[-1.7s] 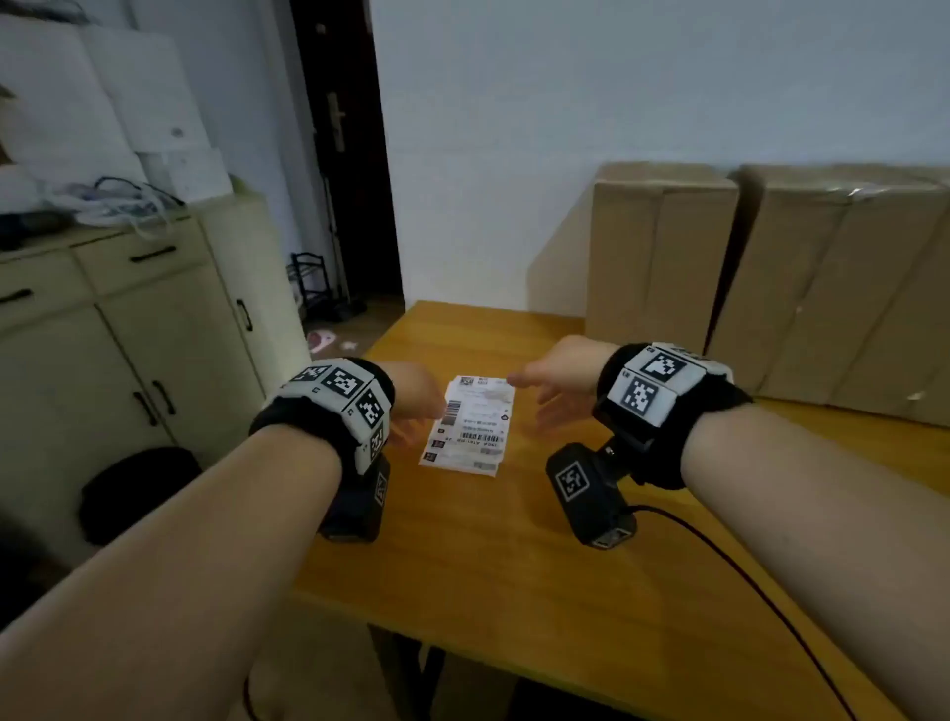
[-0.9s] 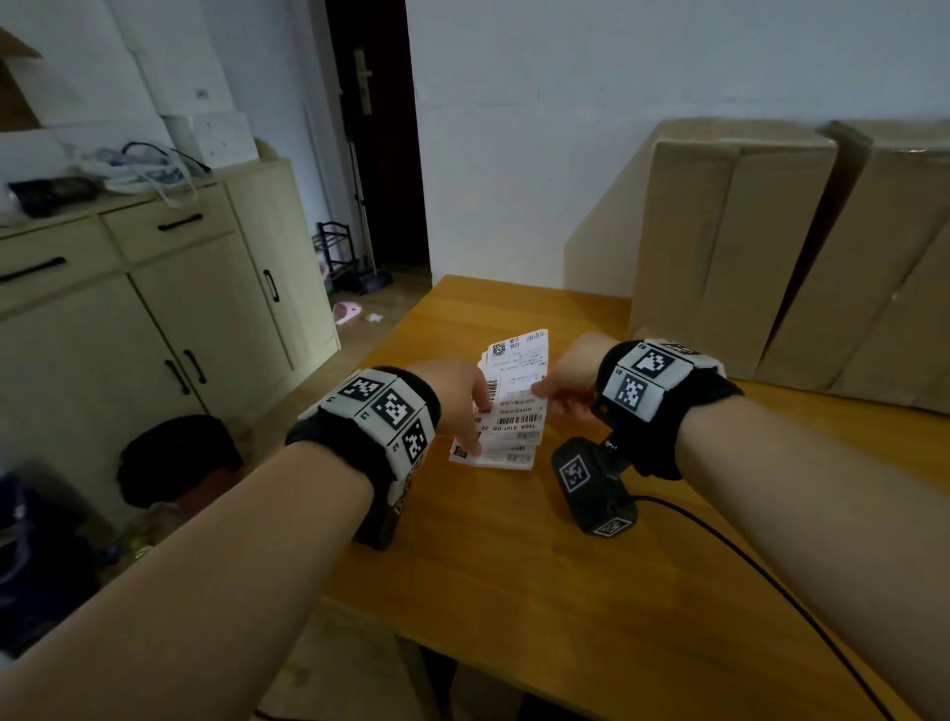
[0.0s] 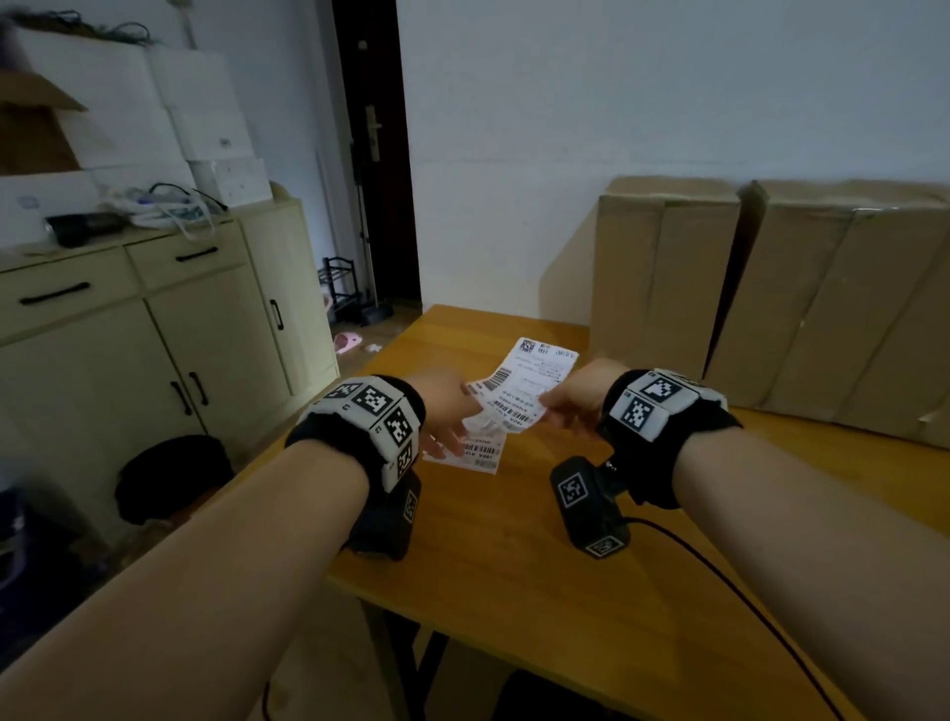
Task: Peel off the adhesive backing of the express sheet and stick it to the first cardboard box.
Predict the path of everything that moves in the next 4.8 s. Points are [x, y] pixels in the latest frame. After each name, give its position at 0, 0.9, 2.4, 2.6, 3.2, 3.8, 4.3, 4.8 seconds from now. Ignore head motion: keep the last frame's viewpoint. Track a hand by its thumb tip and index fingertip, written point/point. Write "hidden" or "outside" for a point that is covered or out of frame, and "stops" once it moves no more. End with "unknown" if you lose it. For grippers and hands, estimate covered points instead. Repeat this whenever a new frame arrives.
white printed shipping label: [518, 385] [574, 313] [834, 361] [830, 356] [811, 360] [798, 368] [821, 356] [800, 324]
white backing paper: hidden hidden hidden hidden hidden hidden [760, 349] [652, 327]
left hand: [483, 408]/[480, 410] [531, 358]/[525, 335] [828, 371]/[819, 328] [824, 372]/[820, 324] [830, 365]/[841, 322] [825, 361]/[837, 328] [707, 335]/[719, 320] [606, 342]/[587, 336]
right hand: [547, 403]/[549, 405] [585, 343]/[584, 340] [831, 367]/[842, 357] [833, 367]/[843, 355] [825, 367]/[839, 352] [839, 359]/[831, 352] [911, 363]/[875, 343] [890, 345]/[866, 309]

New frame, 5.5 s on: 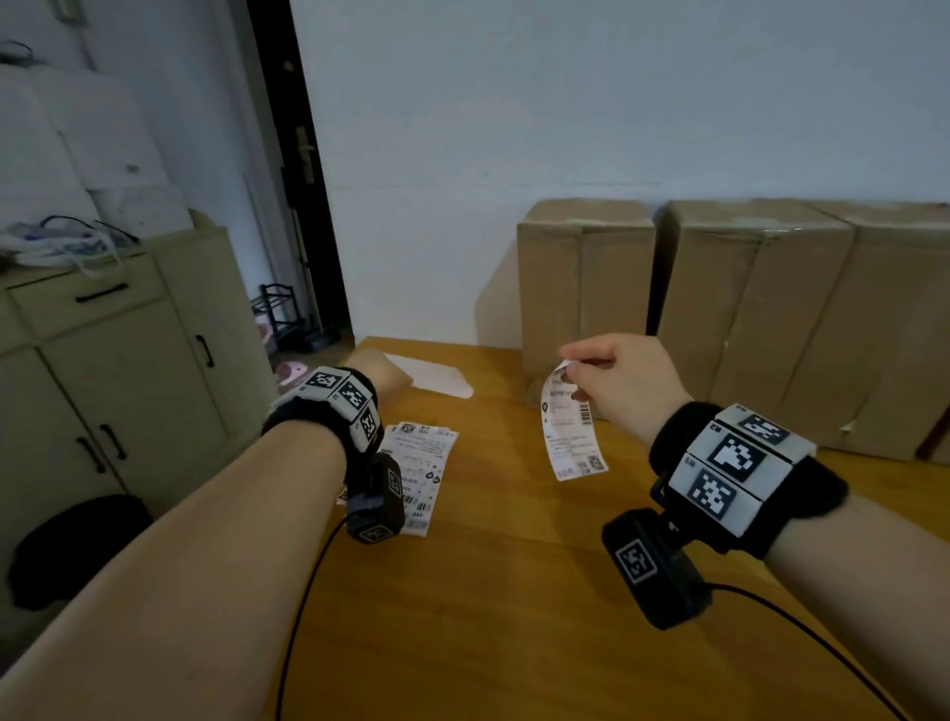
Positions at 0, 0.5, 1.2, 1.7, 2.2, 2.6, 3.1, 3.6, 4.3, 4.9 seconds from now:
white printed shipping label: [568, 424] [541, 412] [628, 359] [687, 315] [729, 337] [714, 346] [668, 360] [686, 386] [646, 383] [648, 382]
white backing paper: [429, 376] [419, 370] [403, 362] [403, 362] [403, 362] hidden hidden hidden hidden hidden
brown cardboard box: [585, 299] [585, 299] [585, 299] [585, 299] [600, 308] [554, 323] [586, 387] [625, 397] [637, 395] [635, 391]
left hand: [407, 376]/[391, 385] [548, 359]/[525, 352] [615, 315]/[611, 308] [612, 238]/[593, 213] [647, 232]/[555, 210] [567, 210]/[495, 210] [569, 252]/[506, 235] [576, 289]/[505, 227] [591, 269]/[550, 208] [599, 294]/[543, 214]
right hand: [573, 362]/[557, 346] [566, 351]/[552, 343] [663, 345]/[673, 336] [729, 300]/[745, 307] [772, 320]/[784, 327] [758, 326]/[775, 337] [708, 340]/[729, 344] [716, 368]/[733, 365] [681, 355]/[698, 362] [683, 347]/[697, 356]

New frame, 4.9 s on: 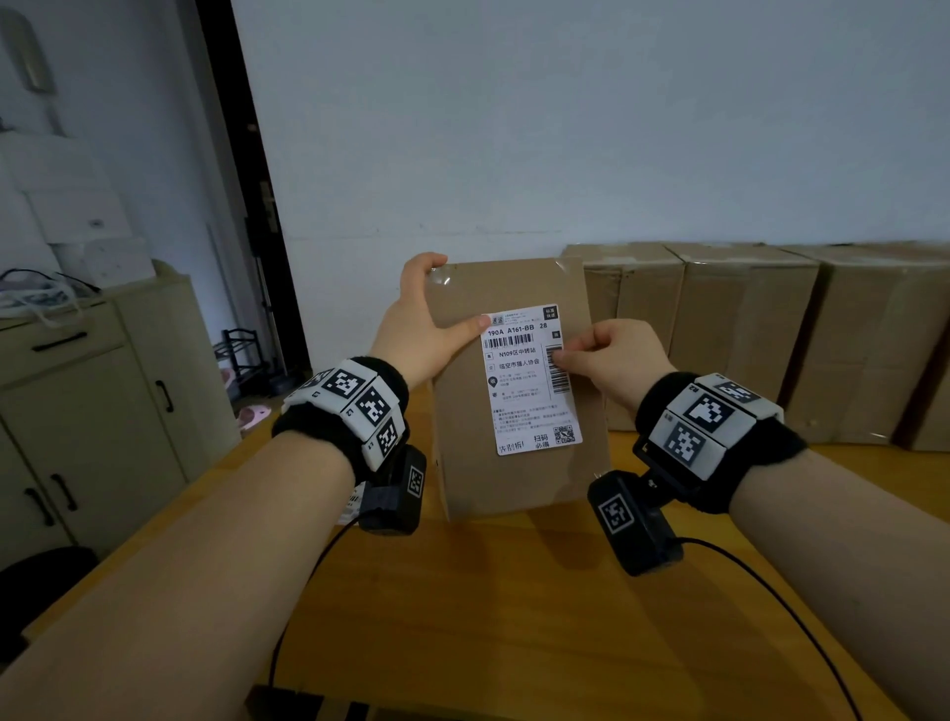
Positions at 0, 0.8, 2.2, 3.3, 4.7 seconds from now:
left hand: [487, 316]/[444, 258] [483, 314]/[443, 259] [479, 312]/[442, 263] [507, 357]/[436, 256] [489, 335]/[413, 252]
right hand: [553, 352]/[563, 358] [548, 352]/[561, 360] [551, 316]/[541, 298] [501, 431]/[487, 436] [589, 372]/[604, 365]

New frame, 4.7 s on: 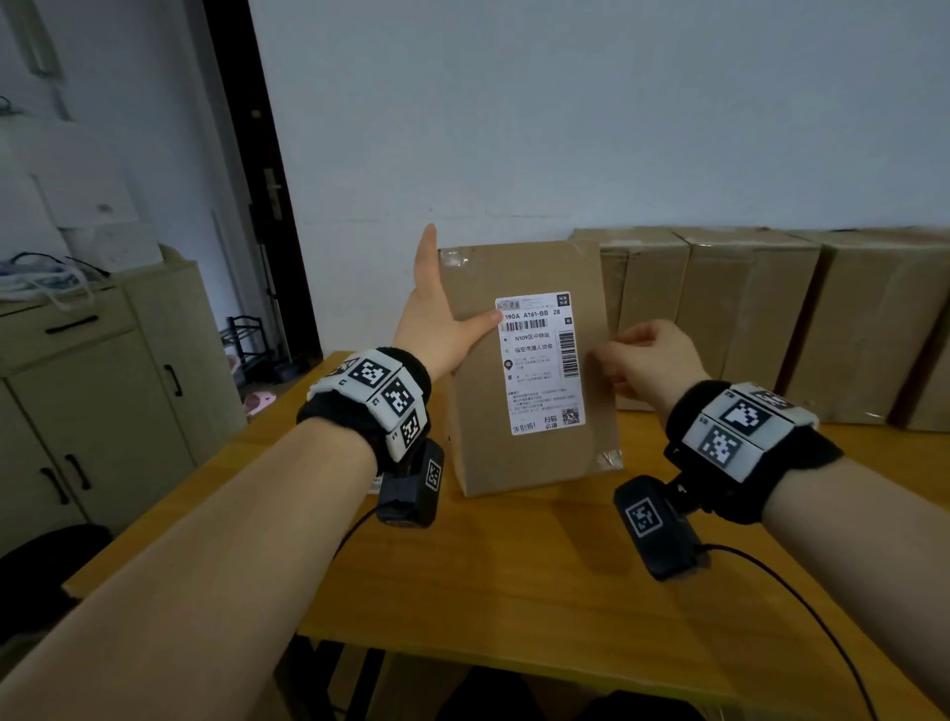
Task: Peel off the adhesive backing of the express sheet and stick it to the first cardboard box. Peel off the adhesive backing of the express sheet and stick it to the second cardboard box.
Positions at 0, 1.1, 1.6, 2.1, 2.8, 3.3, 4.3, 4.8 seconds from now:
white printed shipping label: [540, 363] [445, 313] [441, 320] [431, 319] stops
brown cardboard box: [530, 366] [443, 306] [438, 304] stops
white printed shipping label: hidden [362, 449] [362, 449] [362, 449] [362, 449] [366, 447] [503, 390] [583, 357]
left hand: [502, 311]/[429, 231] [416, 298]/[411, 296] [410, 301]/[404, 301] [404, 300]/[393, 303] [352, 455]/[345, 454] [351, 457]/[349, 453] [511, 339]/[497, 326] [594, 362]/[592, 345]
right hand: [597, 347]/[611, 341] [487, 320]/[484, 311] [481, 328]/[486, 314] [459, 327]/[468, 321] [368, 409]/[389, 414] [386, 410]/[401, 412] [541, 361]/[543, 361] [589, 359]/[583, 357]

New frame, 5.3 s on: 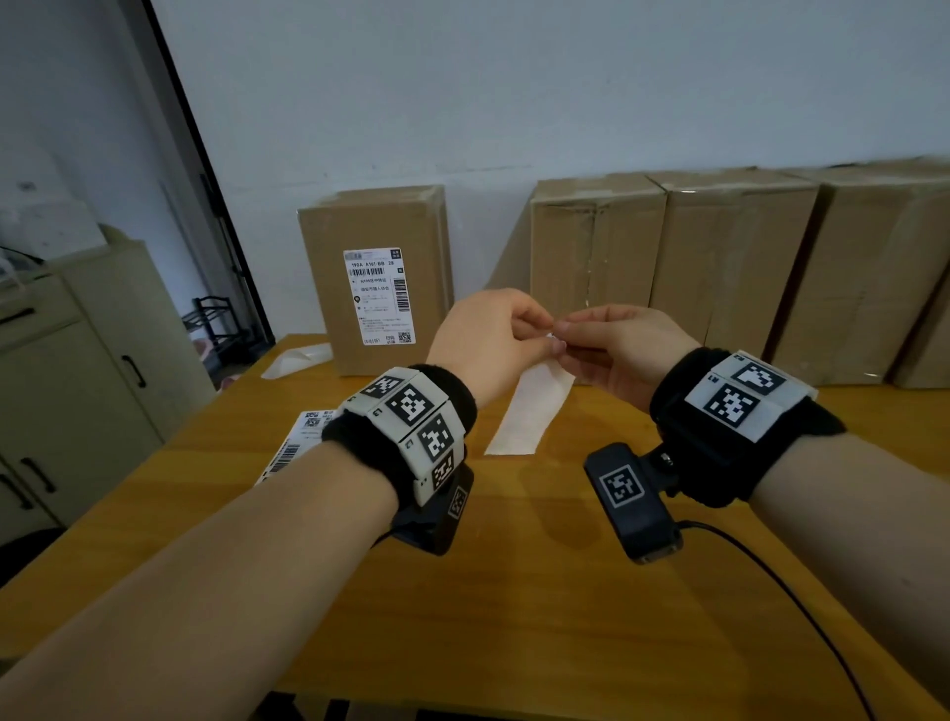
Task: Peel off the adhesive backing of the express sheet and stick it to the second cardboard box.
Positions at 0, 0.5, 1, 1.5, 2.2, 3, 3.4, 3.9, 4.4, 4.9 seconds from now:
white printed shipping label: [533, 401] [535, 389] [542, 396] [547, 398] [546, 397] [508, 393] [529, 386] [539, 369] [538, 328] [442, 340]
white backing paper: hidden hidden hidden hidden hidden hidden hidden hidden [450, 338] [300, 347]
left hand: [565, 338]/[555, 322] [554, 329]/[564, 318] [559, 332]/[570, 322] [563, 330]/[574, 320] [556, 324]/[557, 328] [525, 319]/[530, 333] [535, 325]/[527, 320] [533, 323]/[525, 306] [400, 329]/[429, 330] [273, 330]/[292, 319]
right hand: [554, 329]/[556, 324] [556, 331]/[569, 313] [559, 340]/[583, 323] [566, 340]/[595, 320] [552, 343]/[577, 321] [530, 329]/[532, 309] [528, 340]/[539, 342] [530, 341]/[534, 343] [575, 323]/[570, 322] [466, 327]/[470, 331]

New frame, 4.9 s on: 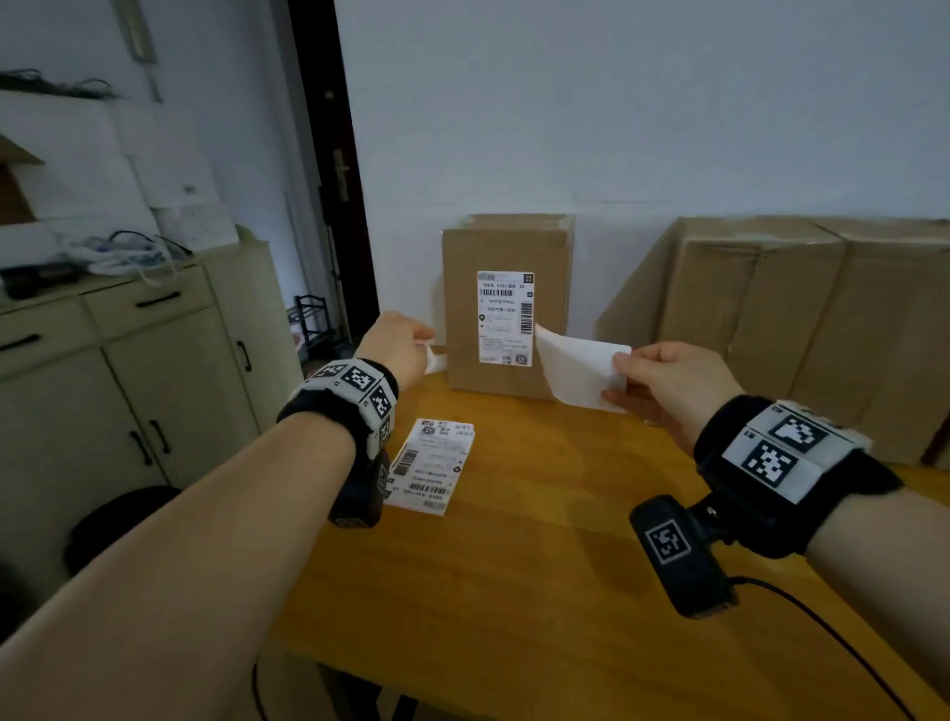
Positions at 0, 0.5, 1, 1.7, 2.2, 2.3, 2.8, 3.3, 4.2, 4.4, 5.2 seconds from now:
white printed shipping label: [582, 370] [551, 372] [552, 333] [755, 320] [853, 335] [860, 339] [848, 334] [812, 330] [694, 340] [684, 337] [687, 332]
white backing paper: [433, 358] [434, 375] [434, 377] [434, 381] [434, 381] [434, 381] [434, 381] hidden hidden hidden hidden
brown cardboard box: [747, 324] [747, 324] [747, 324] [747, 324] [743, 327] [736, 325] [697, 332] [681, 339] [670, 337] stops
left hand: [414, 341]/[428, 332] [425, 381]/[426, 378] [531, 301]/[537, 347] [736, 311]/[719, 324] [833, 265]/[799, 223] [832, 262]/[775, 233] [740, 288]/[704, 247] [650, 285]/[637, 238] [638, 238]/[638, 211] [656, 247]/[638, 213] [653, 271]/[635, 220]
right hand: [609, 360]/[613, 365] [582, 363]/[582, 367] [586, 336]/[587, 338] [787, 326]/[789, 334] [894, 350]/[894, 363] [902, 353]/[904, 364] [884, 351]/[882, 359] [847, 346]/[838, 354] [727, 348]/[722, 361] [716, 343]/[709, 355] [720, 336]/[710, 349]

